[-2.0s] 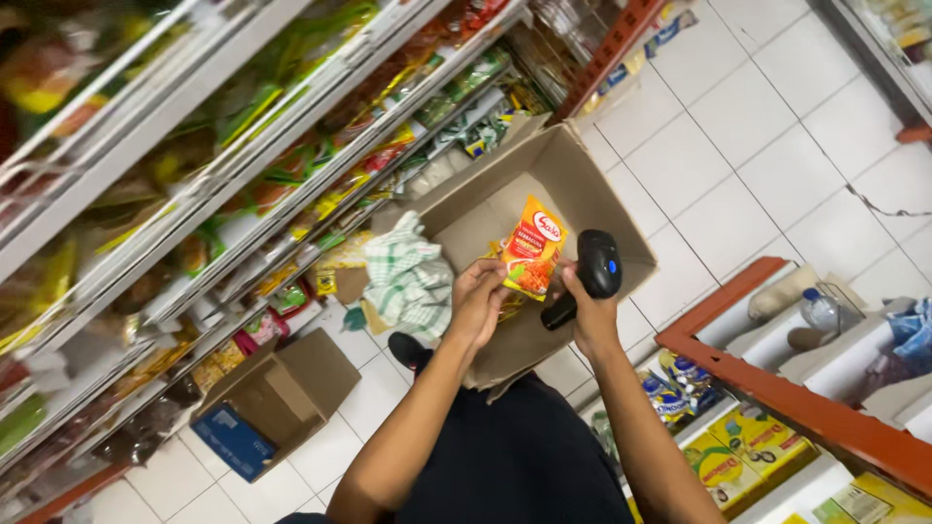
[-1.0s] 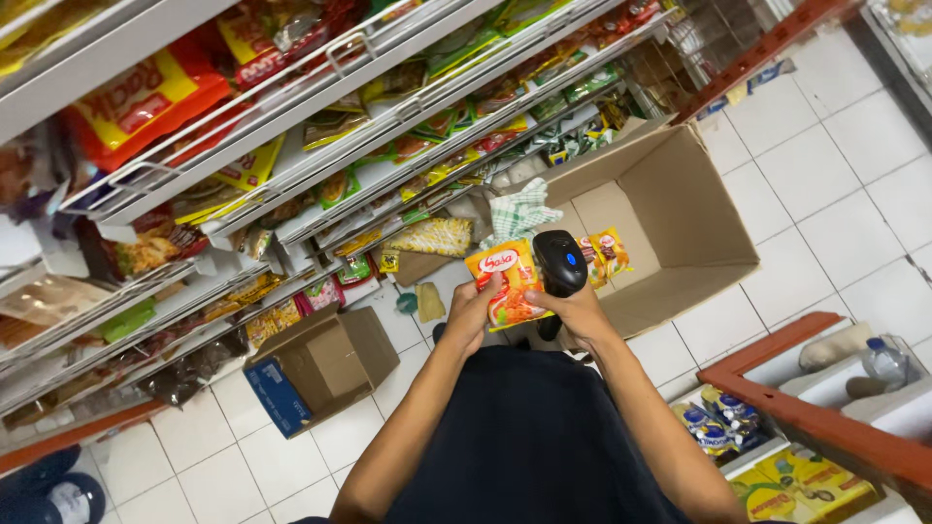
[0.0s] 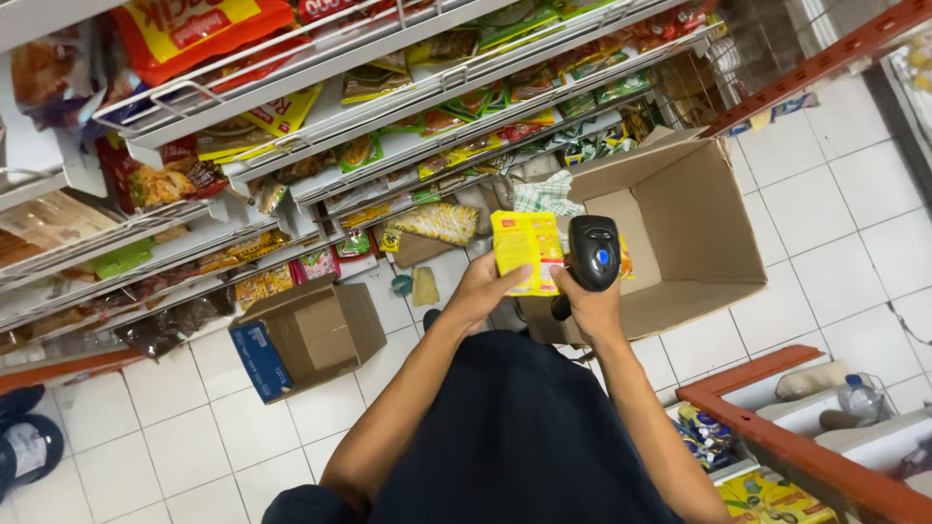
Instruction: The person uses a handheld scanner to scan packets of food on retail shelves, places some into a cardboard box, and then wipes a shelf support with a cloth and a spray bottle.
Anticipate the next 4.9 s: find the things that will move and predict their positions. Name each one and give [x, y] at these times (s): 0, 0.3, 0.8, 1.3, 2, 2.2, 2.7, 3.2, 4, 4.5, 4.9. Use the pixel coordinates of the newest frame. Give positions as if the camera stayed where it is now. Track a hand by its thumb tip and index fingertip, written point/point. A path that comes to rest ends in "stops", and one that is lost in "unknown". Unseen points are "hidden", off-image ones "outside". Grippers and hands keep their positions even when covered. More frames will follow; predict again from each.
black handheld barcode scanner: [593, 255] [589, 245] [486, 302] [512, 262] [510, 248] [510, 249] [513, 252] [512, 249] [527, 235] [537, 235] [511, 246]
orange and yellow Sasa seasoning packet: [527, 253] [510, 245] [446, 211] [438, 228] [429, 239] [428, 240] [433, 238] [438, 243] [480, 297] [471, 280] [444, 261]
left hand: [527, 264]/[532, 249] [504, 265]/[509, 241] [438, 240]/[447, 218] [449, 250]/[439, 227] [448, 263]/[446, 241] [456, 274]/[447, 242] [457, 269]/[443, 236] [452, 266]/[449, 245] [488, 284]/[486, 267] [476, 266]/[480, 266] [430, 243]/[446, 239]
right hand: [554, 270]/[567, 259] [550, 259]/[559, 260] [471, 334]/[486, 332] [473, 280]/[481, 260] [471, 272]/[487, 254] [471, 276]/[483, 261] [474, 282]/[484, 263] [472, 276]/[485, 253] [510, 289]/[509, 251] [500, 266]/[511, 253] [485, 274]/[499, 263]

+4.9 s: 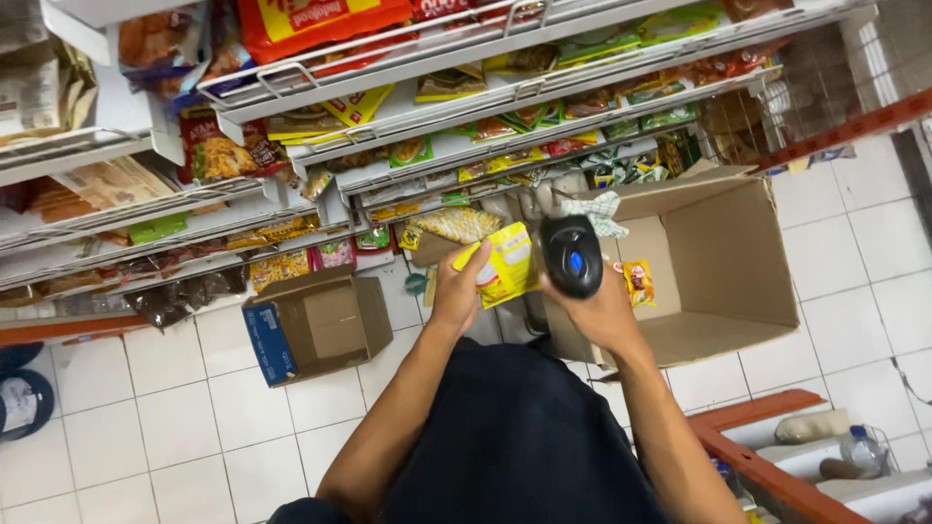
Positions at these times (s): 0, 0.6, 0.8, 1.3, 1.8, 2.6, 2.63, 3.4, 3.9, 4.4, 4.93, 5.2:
black handheld barcode scanner: [571, 256] [546, 301] [552, 292] [564, 233] [513, 219] [387, 72] [385, 63] outside outside outside [671, 275] [701, 330]
orange and yellow Sasa seasoning packet: [497, 263] [487, 257] [486, 256] [495, 283] [410, 280] outside outside outside outside outside hidden hidden
left hand: [486, 245]/[500, 242] [474, 243]/[490, 239] [482, 247]/[494, 242] [518, 371]/[521, 324] [395, 268]/[354, 222] [2, 58]/outside outside outside outside outside [587, 278]/[589, 272] [618, 330]/[620, 325]
right hand: [542, 281]/[555, 272] [526, 334]/[537, 318] [529, 318]/[533, 308] [524, 271]/[537, 252] [455, 260]/[470, 222] [278, 116]/[310, 82] [274, 106]/[308, 71] outside outside [318, 24]/outside [634, 273]/[647, 257] [674, 319]/[676, 317]

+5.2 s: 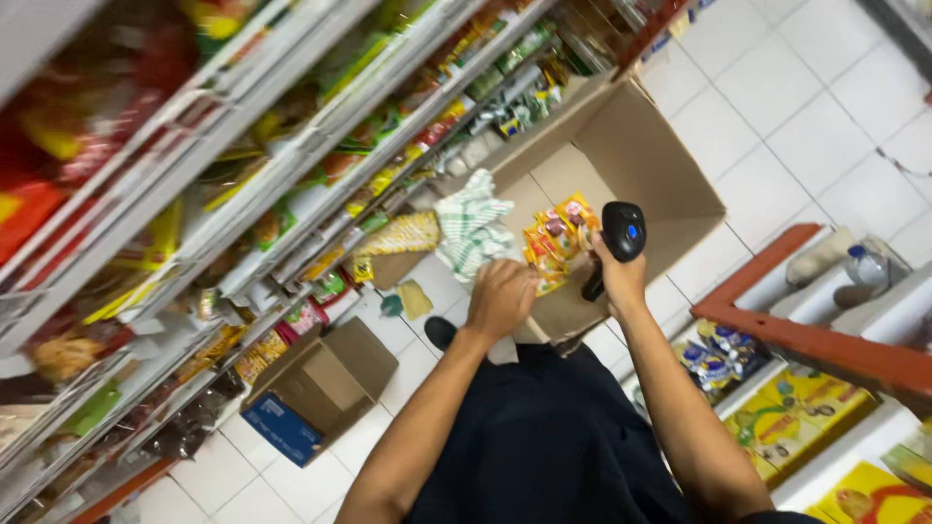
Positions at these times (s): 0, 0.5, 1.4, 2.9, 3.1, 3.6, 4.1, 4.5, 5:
black handheld barcode scanner: [622, 234] [534, 234] [530, 240] [484, 217] [465, 219] [416, 329] [350, 365] [323, 339] [316, 342]
yellow Sasa seasoning packet: [545, 259] [545, 259] [546, 254] [439, 310] [417, 317] [385, 292] [295, 327] [289, 358] [281, 354]
green and white checked cloth: [473, 226] [473, 226] [473, 226] [465, 231] [464, 250] [399, 342] [326, 340] [310, 365] [315, 379]
left hand: [534, 284]/[535, 277] [558, 250]/[543, 251] [549, 237]/[545, 240] [438, 303]/[436, 287] [409, 310]/[411, 292] [397, 311]/[412, 292] [313, 349]/[339, 313] [308, 363]/[330, 323] [307, 363]/[327, 327]
right hand: [593, 237]/[596, 233] [540, 252]/[545, 245] [528, 253]/[530, 241] [474, 248]/[487, 213] [470, 237]/[470, 215] [407, 351]/[418, 316] [352, 385]/[338, 361] [323, 366]/[320, 340] [317, 372]/[317, 347]

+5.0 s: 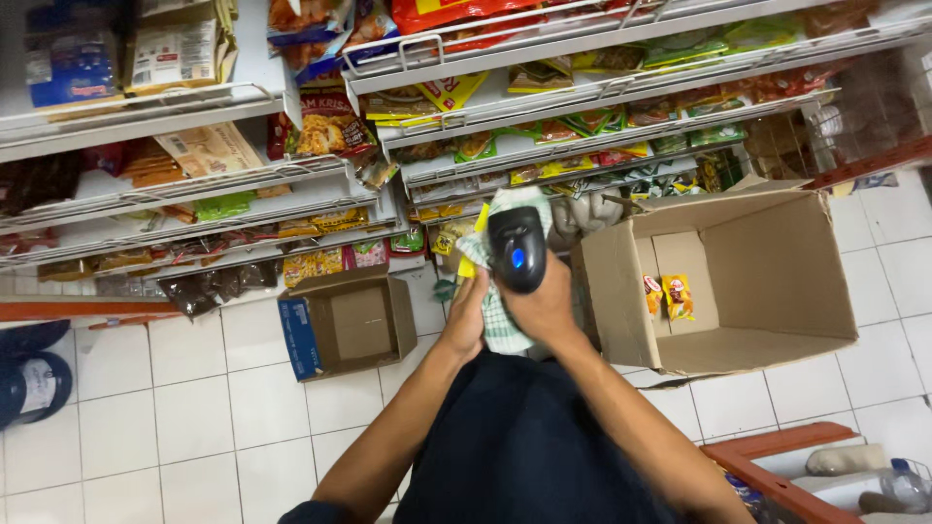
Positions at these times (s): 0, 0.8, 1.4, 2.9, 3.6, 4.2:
black handheld barcode scanner: [515, 249] [573, 279] [545, 267] [578, 275] [697, 297] [634, 302]
yellow Sasa seasoning packet: [475, 242] [474, 245] [505, 243] [523, 314] [538, 301] [561, 316]
green and white checked cloth: [507, 277] [559, 337] [520, 291] [552, 271] [749, 254] [672, 267]
left hand: [480, 266]/[502, 250] [452, 248]/[464, 229] [501, 269]/[510, 253] [530, 274]/[545, 267] [548, 279]/[555, 286] [547, 297]/[557, 292]
right hand: [497, 275]/[513, 254] [566, 324]/[557, 281] [536, 268]/[557, 249] [540, 292]/[553, 281] [687, 316]/[710, 304] [633, 329]/[640, 311]

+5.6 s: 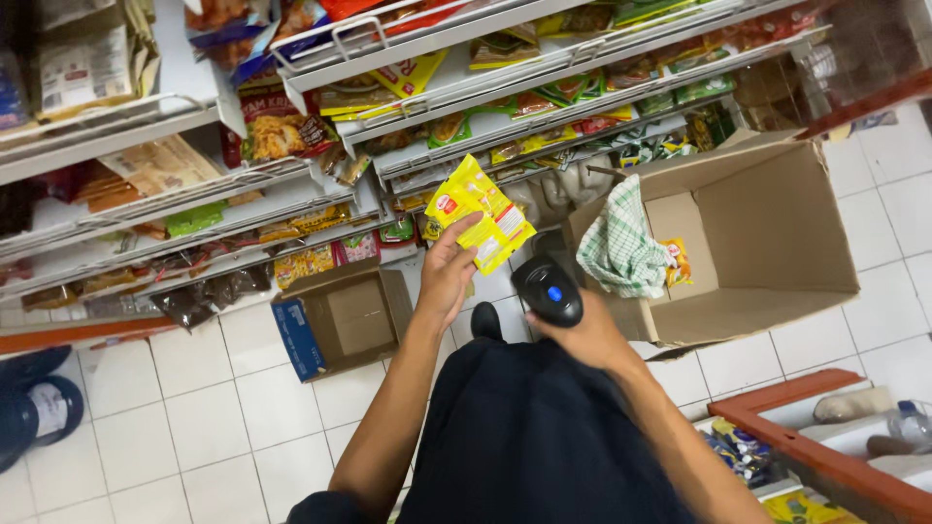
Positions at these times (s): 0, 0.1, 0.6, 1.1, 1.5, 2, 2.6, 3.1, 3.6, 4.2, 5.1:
black handheld barcode scanner: [548, 290] [530, 300] [532, 280] [561, 241] [582, 227] [594, 203] [573, 193] [576, 190] [579, 186] [575, 204] [718, 99]
yellow Sasa seasoning packet: [479, 214] [475, 212] [467, 216] [495, 232] [514, 238] [508, 259] [480, 254] [484, 271] [487, 268] [483, 234] outside
left hand: [477, 250]/[480, 217] [474, 248]/[478, 215] [470, 253]/[475, 224] [487, 287]/[463, 238] [479, 267]/[462, 231] [480, 287]/[495, 255] [486, 291]/[462, 218] [481, 308]/[474, 242] [487, 311]/[480, 246] [467, 271]/[465, 236] [519, 116]/[494, 35]
right hand: [530, 318]/[538, 304] [516, 330]/[525, 317] [513, 313]/[522, 296] [520, 269]/[538, 241] [542, 267]/[541, 223] [544, 232]/[557, 204] [525, 230]/[545, 201] [538, 230]/[551, 198] [536, 229]/[548, 198] [529, 249]/[543, 204] [612, 121]/[635, 95]

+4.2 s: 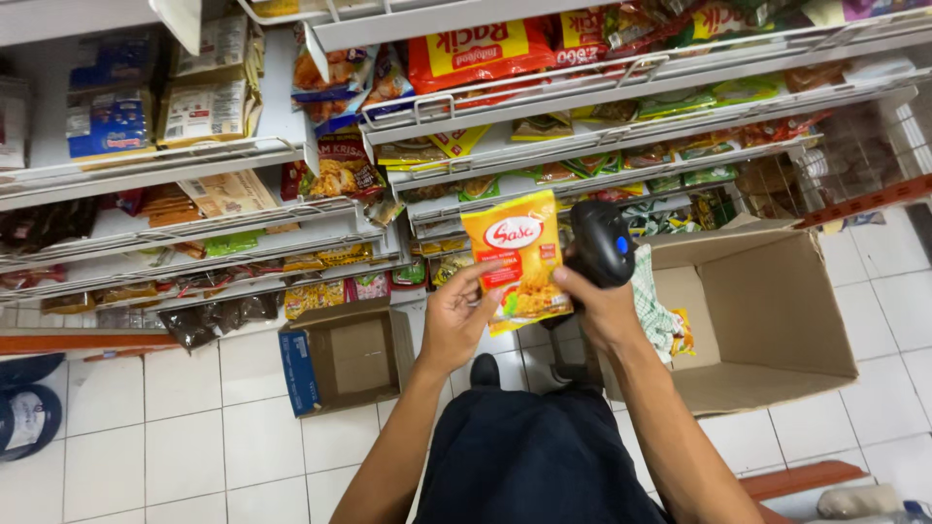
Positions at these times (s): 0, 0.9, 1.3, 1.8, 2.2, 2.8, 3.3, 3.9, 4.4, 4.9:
black handheld barcode scanner: [599, 245] [733, 165] [883, 81] outside outside [809, 231] [779, 360] [750, 349] [750, 338] [746, 326]
yellow Sasa seasoning packet: [518, 261] [637, 54] outside outside outside hidden hidden hidden hidden hidden
yellow Sasa seasoning packet: hidden hidden hidden hidden hidden [652, 350] [652, 350] [632, 326] [631, 330] [693, 317]
left hand: [500, 292]/[500, 262] [582, 159]/[573, 98] [700, 71]/outside outside outside [770, 242]/[790, 205] [686, 347]/[686, 338] [637, 343]/[624, 333] [635, 327]/[622, 333] [673, 328]/[670, 328]
right hand: [555, 280]/[569, 243] [646, 173]/[666, 155] [772, 86]/[803, 70] outside outside [760, 237]/[782, 211] [768, 368]/[787, 343] [760, 368]/[767, 340] [762, 354]/[763, 333] [733, 338]/[735, 334]

